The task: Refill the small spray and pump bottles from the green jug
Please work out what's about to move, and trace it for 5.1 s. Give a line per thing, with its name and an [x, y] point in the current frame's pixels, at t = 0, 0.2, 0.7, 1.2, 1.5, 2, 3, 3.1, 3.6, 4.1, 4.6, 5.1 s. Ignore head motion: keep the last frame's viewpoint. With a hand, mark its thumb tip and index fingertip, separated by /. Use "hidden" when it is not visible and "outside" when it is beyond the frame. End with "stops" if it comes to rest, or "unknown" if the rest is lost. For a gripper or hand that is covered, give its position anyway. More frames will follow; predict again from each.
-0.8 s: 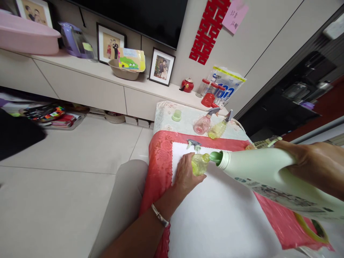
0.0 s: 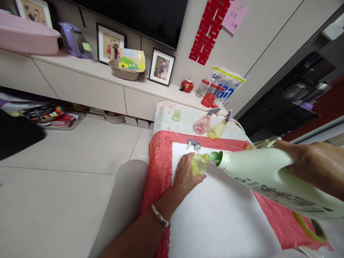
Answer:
large pale green detergent jug: [282, 182] [282, 182] [282, 182] [282, 182] [282, 181] [282, 181] [281, 181] [281, 182] [278, 184] [257, 168] [244, 157] [251, 159]
round yellow-green bottle: [199, 164] [199, 164] [199, 164] [199, 164] [199, 164] [199, 164] [200, 164] [199, 165] [198, 164] [195, 161] stops
left hand: [202, 176]/[195, 154] [203, 176]/[195, 154] [202, 176]/[195, 154] [202, 176]/[195, 154] [202, 176]/[195, 154] [202, 176]/[195, 154] [202, 175]/[195, 154] [203, 176]/[195, 154] [203, 175]/[195, 153] [199, 171]/[192, 151] [198, 170]/[189, 151] [197, 170]/[189, 151]
right hand: [282, 169]/[271, 157] [284, 169]/[271, 158] [288, 170]/[271, 158] [289, 169]/[273, 158] [290, 170]/[272, 158] [289, 173]/[274, 156] [293, 170]/[274, 158] [293, 170]/[273, 158] [285, 177]/[274, 164] unknown

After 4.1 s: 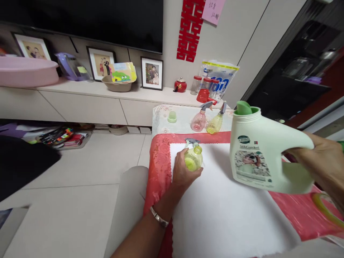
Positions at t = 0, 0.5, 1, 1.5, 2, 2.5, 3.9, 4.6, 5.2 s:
large pale green detergent jug: [258, 156] [243, 147] [247, 147] stops
round yellow-green bottle: [193, 159] [191, 159] [191, 159] [190, 159] [192, 159] [198, 164] stops
grey spray head with green trigger: [191, 143] [191, 143] [191, 143] [190, 142] [198, 127] [241, 119] [208, 150] [205, 152] [203, 149]
left hand: [199, 168]/[188, 149] [197, 167]/[186, 149] [197, 167]/[186, 150] [195, 167]/[185, 150] [197, 168]/[186, 150] [204, 174]/[194, 154] stops

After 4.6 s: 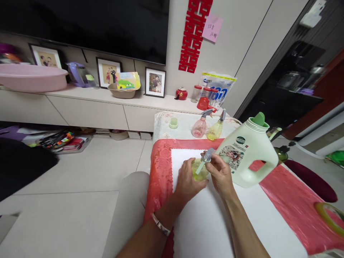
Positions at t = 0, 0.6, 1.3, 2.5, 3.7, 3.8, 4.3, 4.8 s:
round yellow-green bottle: [199, 169] [199, 170] [199, 170] [199, 170] [198, 170] [198, 170] [198, 171] [207, 180]
grey spray head with green trigger: [207, 157] [204, 154] [207, 152] [210, 153] [208, 153] [208, 153] [208, 153] [217, 158]
left hand: [205, 180]/[196, 160] [205, 180]/[196, 159] [205, 181]/[196, 160] [206, 180]/[196, 160] [206, 179]/[195, 160] [206, 179]/[195, 160] [205, 180]/[196, 161] [215, 195]/[209, 170]
right hand: [206, 163]/[205, 154] [208, 163]/[205, 157] [208, 162]/[209, 148] [208, 162]/[203, 156] [205, 162]/[202, 160] [205, 162]/[202, 159] [205, 163]/[201, 159] [221, 164]/[214, 158]

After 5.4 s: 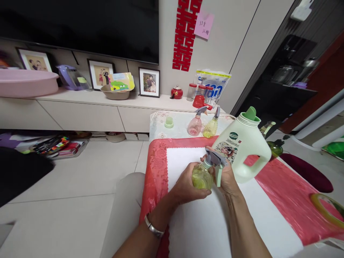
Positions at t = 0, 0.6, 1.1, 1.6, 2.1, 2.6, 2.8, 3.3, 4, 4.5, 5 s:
round yellow-green bottle: [203, 177] [202, 177] [202, 178] [198, 171] [199, 168] [233, 190] [275, 198] [287, 169] [281, 170] stops
grey spray head with green trigger: [214, 159] [211, 161] [211, 161] [207, 159] [214, 152] [276, 170] [334, 183] [309, 158] [299, 157] stops
left hand: [211, 194]/[204, 168] [211, 195]/[203, 166] [211, 196]/[204, 167] [207, 185]/[196, 158] [210, 188]/[192, 153] [195, 180]/[199, 165] [195, 178]/[199, 166] [197, 175]/[196, 165] [197, 173]/[196, 167] [193, 176]/[199, 169] [193, 178]/[200, 169]
right hand: [209, 169]/[207, 148] [209, 168]/[210, 145] [211, 168]/[203, 161] [206, 165]/[199, 156] [199, 174]/[201, 154] [239, 199]/[239, 165] [280, 203]/[276, 177] [290, 163]/[292, 163] [298, 176]/[308, 173] [215, 162]/[212, 152] [208, 120]/[214, 121]

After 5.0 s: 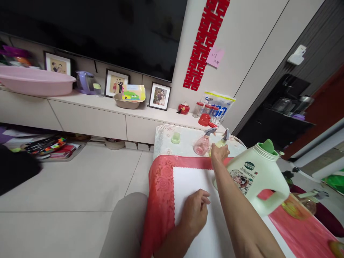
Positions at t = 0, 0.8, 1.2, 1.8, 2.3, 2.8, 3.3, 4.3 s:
yellow spray bottle with grey head: [220, 145] [214, 143] [201, 138] stops
round pink bottle: [202, 146] [202, 146] [202, 146] [200, 145] [197, 159] [205, 192] [208, 195] hidden
grey spray head with pink trigger: [210, 132] [210, 132] [210, 132] [209, 132] [203, 137] [214, 169] [224, 177] [219, 178]
left hand: [201, 207]/[210, 197] [201, 208]/[210, 197] [201, 209]/[211, 199] [200, 205]/[207, 194] [194, 192]/[185, 173] [212, 202]/[198, 176] [219, 210]/[204, 180] unknown

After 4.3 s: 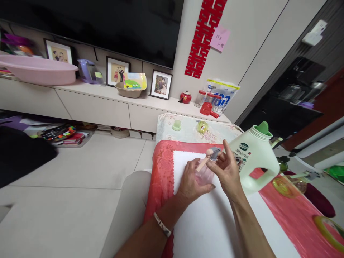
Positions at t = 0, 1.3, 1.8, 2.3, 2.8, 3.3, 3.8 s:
large pale green detergent jug: [250, 160] [250, 160] [250, 160] [250, 160] [246, 160] [269, 173] [301, 212]
round pink bottle: hidden [193, 164] [187, 161] [196, 167] [207, 174] stops
grey spray head with pink trigger: [213, 156] [281, 122] [199, 155] [197, 157] [194, 159] stops
right hand: [209, 161]/[225, 139] [250, 132]/[250, 130] [198, 159]/[202, 157] [253, 165]/[258, 155] [256, 168]/[259, 167] [288, 176]/[288, 174] [322, 199]/[309, 185]

